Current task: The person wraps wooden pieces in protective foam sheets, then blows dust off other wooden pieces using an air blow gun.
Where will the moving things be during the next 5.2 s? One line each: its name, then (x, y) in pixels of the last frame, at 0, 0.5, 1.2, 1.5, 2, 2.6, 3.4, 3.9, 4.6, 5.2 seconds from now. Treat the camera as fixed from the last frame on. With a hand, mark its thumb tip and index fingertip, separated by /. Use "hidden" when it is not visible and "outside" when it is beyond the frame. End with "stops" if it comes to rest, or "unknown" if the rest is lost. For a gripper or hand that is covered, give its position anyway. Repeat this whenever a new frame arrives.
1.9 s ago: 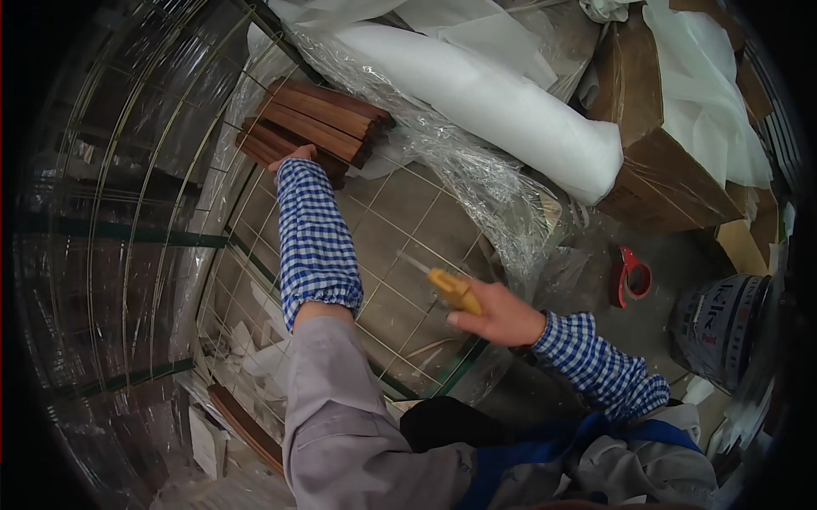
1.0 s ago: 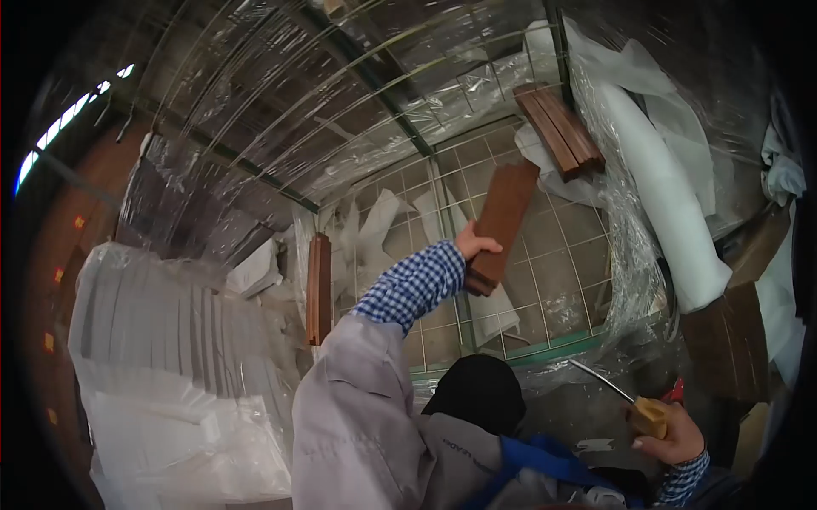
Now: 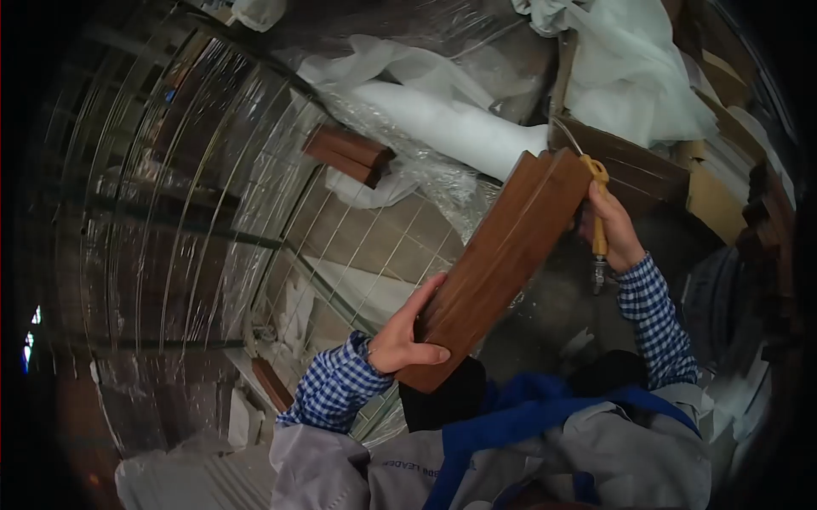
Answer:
yellow air blow gun: (597, 204) (580, 147) (482, 137) (485, 145) (591, 159) (607, 248) (581, 327) (580, 341) (568, 318) (519, 308)
bundle of curved wooden slats: (500, 265) (490, 188) (458, 169) (459, 166) (485, 154) (510, 164) (488, 127) (637, 92) (629, 97) (629, 97)
left hand: (448, 356)/(440, 275) (477, 336)/(454, 239) (490, 234)/(482, 190) (495, 219)/(468, 164) (502, 208)/(453, 142) (517, 215)/(467, 151) (517, 161)/(474, 93) (660, 119)/(684, 83) (431, 135)/(408, 122) (374, 166)/(355, 156)
right hand: (592, 180)/(574, 184) (540, 168)/(513, 103) (469, 194)/(461, 108) (473, 202)/(467, 119) (550, 208)/(554, 148) (561, 317)/(593, 280) (564, 352)/(562, 338) (569, 365)/(576, 339) (552, 345)/(565, 302) (499, 333)/(520, 298)

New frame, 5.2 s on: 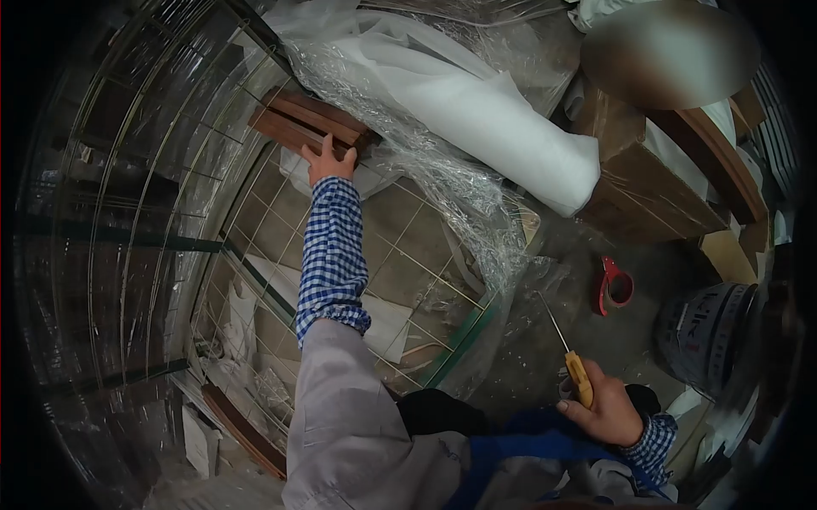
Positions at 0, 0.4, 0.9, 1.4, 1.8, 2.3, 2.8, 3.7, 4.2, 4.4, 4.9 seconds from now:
yellow air blow gun: (580, 377) (587, 380) (518, 411) (501, 436) (524, 357) (609, 325) (655, 469) (695, 437) (701, 408) (715, 396) (708, 378)
bundle of curved wooden slats: (301, 131) (293, 142) (316, 208) (348, 285) (399, 348) (469, 290) (413, 228) (686, 183) (730, 90) (706, 104) (689, 93)
left hand: (353, 151)/(326, 136) (338, 146)/(287, 157) (320, 225)/(328, 217) (345, 311)/(357, 287) (466, 467)/(424, 389) (533, 377)/(516, 311) (399, 259)/(354, 227) (650, 182)/(711, 153) (714, 94)/(738, 78) (686, 95)/(706, 84) (673, 56)/(671, 21)
right hand: (560, 409)/(576, 362) (567, 412)/(582, 365) (511, 442)/(514, 394) (499, 453)/(506, 410) (508, 370)/(488, 334) (592, 349)/(575, 294) (636, 509)/(633, 450) (679, 476)/(682, 428) (696, 444)/(693, 391) (712, 429)/(708, 376) (701, 416)/(700, 359)

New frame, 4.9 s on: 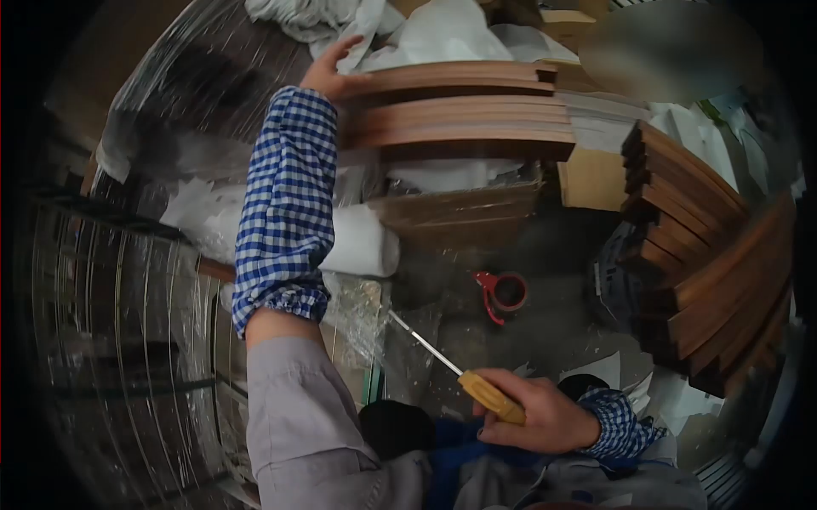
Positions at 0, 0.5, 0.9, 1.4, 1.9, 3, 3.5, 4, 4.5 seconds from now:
yellow air blow gun: (492, 397) (423, 402) (408, 412) (348, 426) (293, 431) (331, 454) (330, 390) (345, 375) (338, 423)
bundle of curved wooden slats: (216, 270) (216, 270) (220, 273) (223, 316) (237, 377) (256, 393) (253, 393) (282, 389) (267, 337)
left hand: (363, 86)/(351, 47) (248, 284)/(235, 298) (249, 261)/(227, 277) (223, 315)/(231, 310) (227, 372)/(238, 358) (241, 399)/(250, 378) (311, 459)/(294, 407) (335, 414)/(324, 369) (264, 342)/(233, 334)
right hand: (480, 442)/(469, 378) (410, 435)/(414, 386) (393, 438)/(405, 400) (342, 453)/(346, 412) (298, 453)/(290, 422) (341, 480)/(329, 446) (306, 407)/(323, 382) (332, 402)/(344, 365) (334, 456)/(324, 405)

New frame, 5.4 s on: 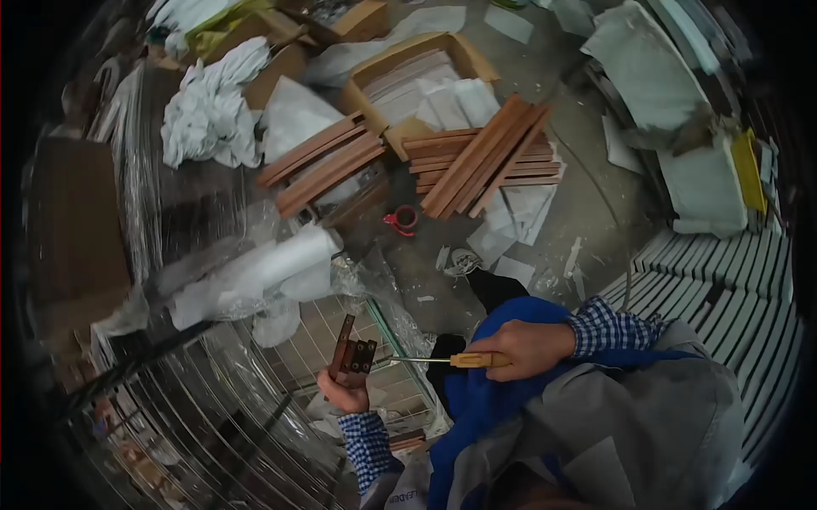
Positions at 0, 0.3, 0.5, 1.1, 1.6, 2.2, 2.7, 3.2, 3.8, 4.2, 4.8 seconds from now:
yellow air blow gun: (477, 360) (597, 371) (673, 378) (737, 340) (772, 283) (773, 211) (774, 216) (769, 214) (774, 209) (774, 209) hidden
bundle of curved wooden slats: (351, 357) (400, 367) (457, 377) (535, 259) (680, 195) (700, 95) (714, 89) (749, 95) (743, 98) stops
left hand: (337, 367)/(333, 365) (418, 401)/(388, 377) (474, 419)/(450, 381) (555, 308)/(522, 271) (692, 243)/(687, 194) (722, 134)/(701, 93) (731, 106)/(711, 86) (758, 107)/(745, 84) (741, 108)/(736, 87) (745, 99)/(734, 75) (629, 203)/(606, 213)
right hand: (490, 370)/(467, 348) (587, 380)/(575, 363) (649, 376)/(656, 357) (731, 327)/(727, 324) (769, 272)/(767, 277) (768, 204)/(768, 211) (771, 209)/(769, 216) (764, 208)/(764, 217) unknown

